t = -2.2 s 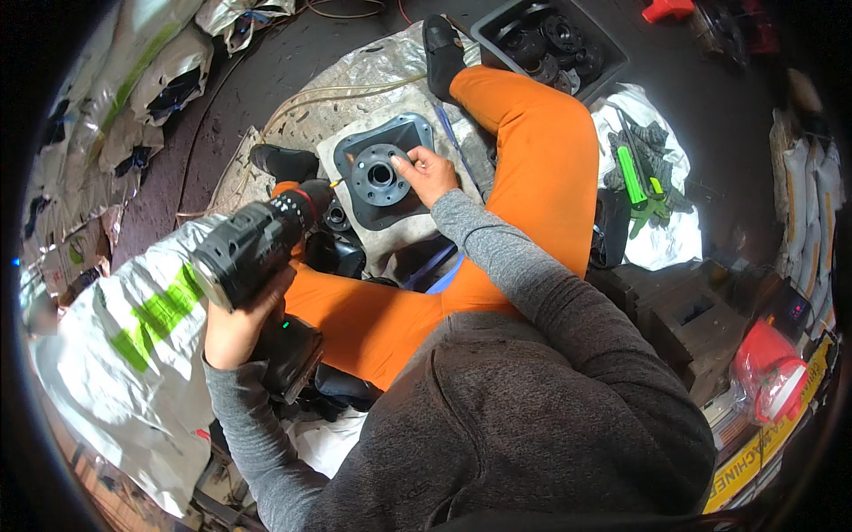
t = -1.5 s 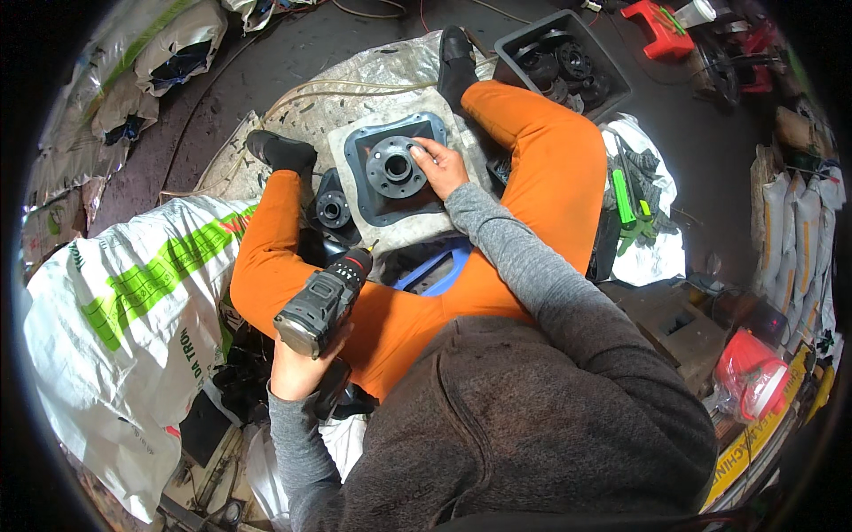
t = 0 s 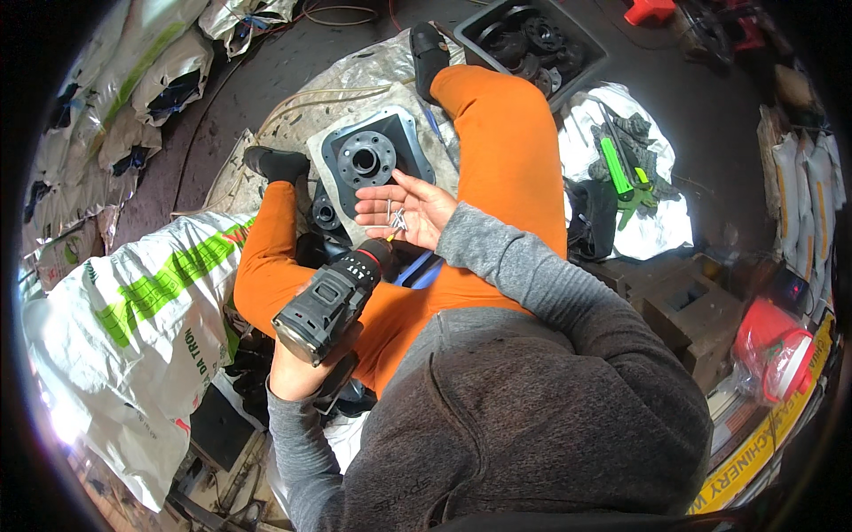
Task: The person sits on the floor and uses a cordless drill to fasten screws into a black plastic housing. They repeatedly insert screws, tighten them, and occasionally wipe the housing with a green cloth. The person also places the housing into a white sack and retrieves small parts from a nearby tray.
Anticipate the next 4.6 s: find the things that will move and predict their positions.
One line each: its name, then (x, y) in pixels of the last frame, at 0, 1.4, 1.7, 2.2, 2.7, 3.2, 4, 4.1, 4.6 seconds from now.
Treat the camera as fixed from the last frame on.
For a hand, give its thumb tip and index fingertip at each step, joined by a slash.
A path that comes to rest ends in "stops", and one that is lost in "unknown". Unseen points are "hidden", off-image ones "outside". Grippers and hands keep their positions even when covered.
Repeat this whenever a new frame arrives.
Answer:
cordless drill: (330, 302) (333, 304) (297, 267) (299, 216) (315, 216) (290, 234) (343, 288) (338, 287) (357, 287)
handful of silver screws: (397, 217) (386, 235) (404, 227) hidden hidden hidden (411, 219) stops
left hand: (351, 329)/(343, 307) (342, 325)/(322, 273) (316, 290)/(305, 254) (306, 248)/(309, 215) (315, 236)/(321, 199) (313, 264)/(312, 236) (364, 318)/(352, 276) (360, 320)/(348, 275) (360, 307)/(354, 247)
right hand: (397, 170)/(361, 196) (371, 209)/(362, 218) (393, 196)/(382, 201) (389, 168)/(392, 173) (385, 176)/(385, 186) (390, 165)/(390, 169) (402, 197)/(385, 187) stops

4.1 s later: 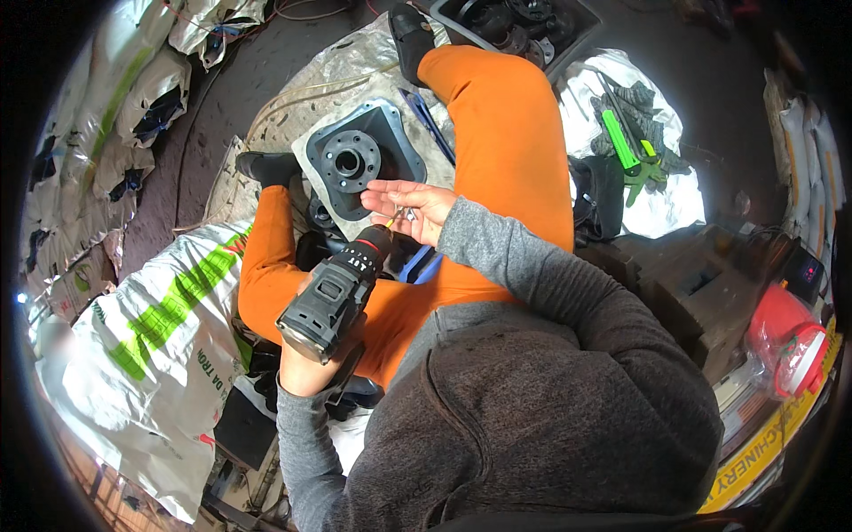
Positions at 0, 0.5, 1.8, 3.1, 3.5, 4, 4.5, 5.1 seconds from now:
cordless drill: (333, 295) (352, 295) (319, 240) (330, 194) (296, 238) (326, 295) (304, 301) (300, 298)
handful of silver screws: (405, 214) (400, 210) (387, 207) hidden hidden (406, 221) stops
left hand: (358, 326)/(341, 283) (357, 314)/(342, 256) (330, 267)/(318, 217) (334, 225)/(332, 179) (321, 273)/(320, 243) (347, 316)/(343, 292) (329, 329)/(323, 308) (323, 329)/(316, 292)
right hand: (390, 195)/(371, 188) (388, 189)/(372, 188) (376, 178)/(367, 191) (367, 194)/(370, 200) (382, 176)/(381, 181) (392, 180)/(366, 214) (384, 207)/(376, 208) (380, 210)/(374, 214)

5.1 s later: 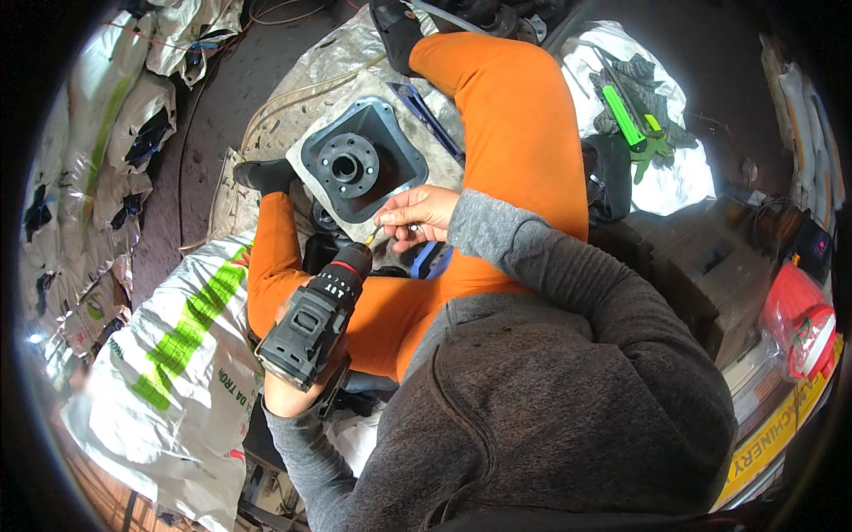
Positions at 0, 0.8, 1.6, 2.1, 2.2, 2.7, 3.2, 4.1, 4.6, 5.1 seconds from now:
cordless drill: (313, 321) (277, 224) (295, 244) (289, 237) (292, 242) (294, 238) (388, 321) stops
black plastic housing with round flange: (359, 158) (358, 157) (359, 150) (361, 149) (361, 147) (352, 159) (292, 295) (166, 421) hidden hidden
left hand: (340, 347)/(328, 312) (297, 233)/(292, 200) (304, 222)/(299, 173) (296, 212)/(305, 176) (299, 217)/(301, 175) (310, 261)/(303, 224) (336, 363)/(301, 336) (183, 416)/(165, 411) (194, 367)/(185, 364) (171, 351)/(162, 342)
right hand: (383, 218)/(378, 223) (366, 179)/(374, 172) (365, 183)/(374, 176) (366, 183)/(373, 178) (367, 181)/(375, 176) (371, 179)/(379, 172) (297, 242)/(301, 242) (355, 119)/(348, 125) (373, 104)/(361, 112) (526, 33)/(521, 35)

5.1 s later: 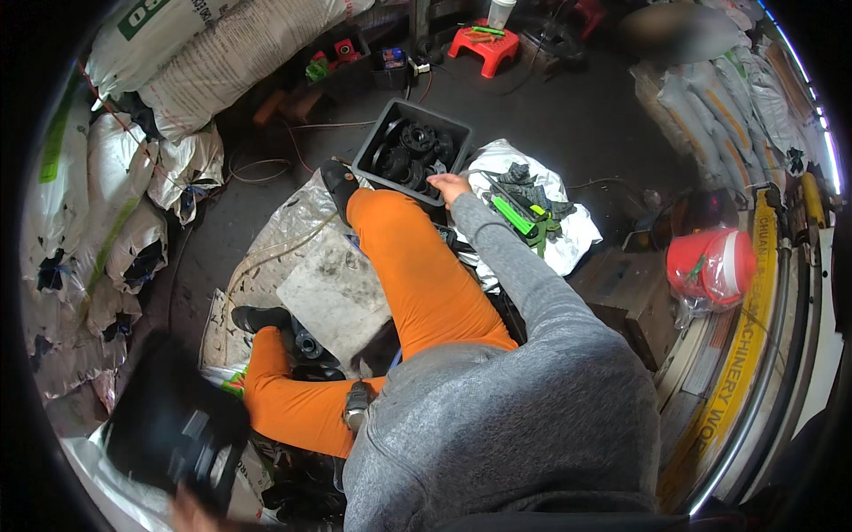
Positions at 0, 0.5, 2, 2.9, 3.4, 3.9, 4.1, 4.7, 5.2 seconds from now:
cordless drill: (357, 406) (357, 406) (365, 407) (321, 398) (327, 409) (314, 401) (314, 399) (325, 405) (291, 382)
black square plastic housing: (173, 423) (337, 302) (333, 296) stops
left hand: (191, 427)/(180, 421) (326, 332)/(310, 336) (375, 424)/(343, 397) (345, 407)/(311, 378) (350, 424)/(320, 383) (338, 412)/(307, 383) (338, 411)/(309, 379) (350, 417)/(311, 378) (315, 385)/(295, 370)
right hand: (430, 179)/(427, 181) (401, 164)/(417, 163) (337, 284)/(341, 270) (357, 331)/(330, 314) (371, 341)/(329, 339) (361, 310)/(336, 293) (358, 313)/(340, 302) (359, 323)/(344, 320) (335, 289)/(346, 285)

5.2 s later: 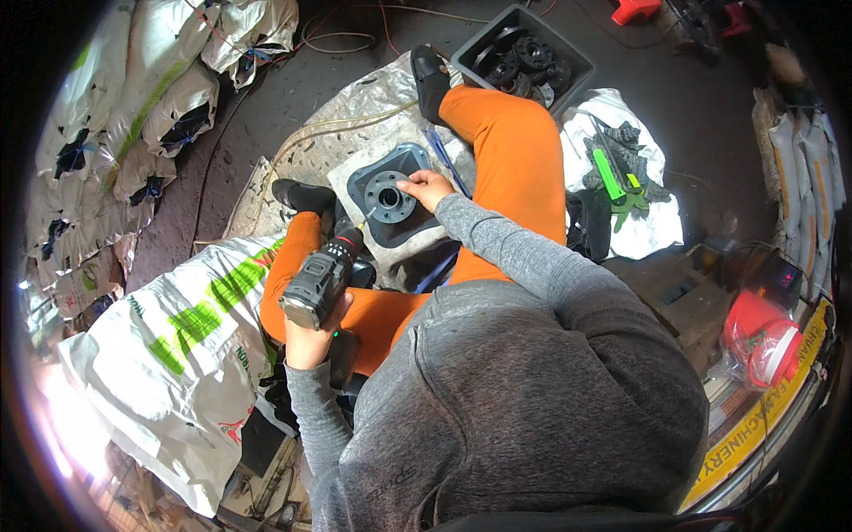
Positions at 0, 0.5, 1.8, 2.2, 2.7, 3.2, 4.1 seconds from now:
cordless drill: (321, 281) (327, 330) (350, 346) (347, 350) (350, 348) (328, 342) (339, 314)
round black flange with holes: (389, 197) (397, 189) (395, 225) (395, 222) (393, 227) (396, 232) (408, 246)
left hand: (348, 298)/(330, 275) (354, 346)/(323, 313) (374, 358)/(331, 329) (372, 362)/(328, 333) (376, 361)/(333, 331) (360, 354)/(317, 321) (368, 338)/(344, 298)
right hand: (396, 186)/(408, 183) (411, 172)/(415, 177) (402, 202)/(401, 202) (404, 200)/(398, 201) (401, 210)/(408, 209) (406, 216)/(420, 214) (400, 226)/(416, 226)

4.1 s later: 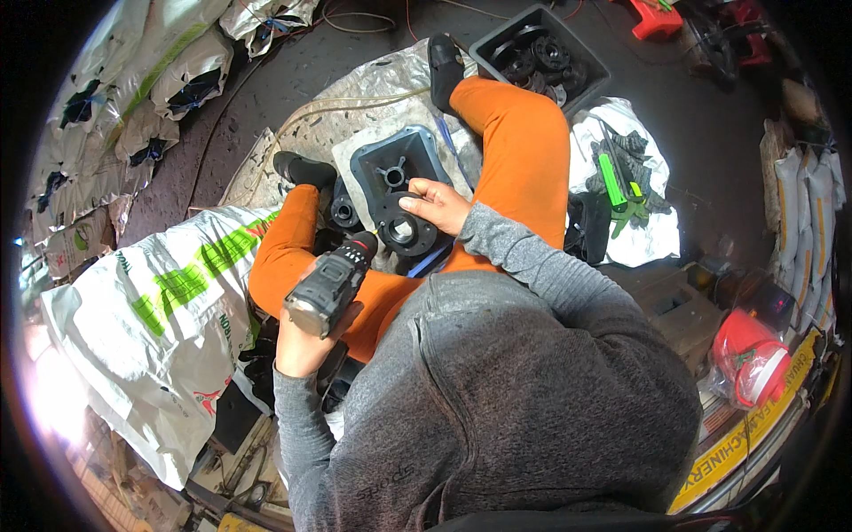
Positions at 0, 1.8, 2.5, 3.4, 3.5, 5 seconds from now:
cordless drill: (329, 286) (327, 192) (337, 185) (344, 293) (347, 292) (336, 295)
round black flange with holes: (406, 226) (385, 181) (387, 185) (393, 176) stops
left hand: (356, 314)/(337, 270) (348, 213)/(336, 211) (361, 201)/(347, 182) (372, 320)/(357, 297) (374, 319)/(358, 295) (358, 325)/(343, 294)
right hand: (400, 205)/(416, 207) (387, 161)/(404, 163) (397, 165)/(411, 170) (430, 177)/(399, 196) (421, 179)/(392, 202) (399, 221)/(393, 220)

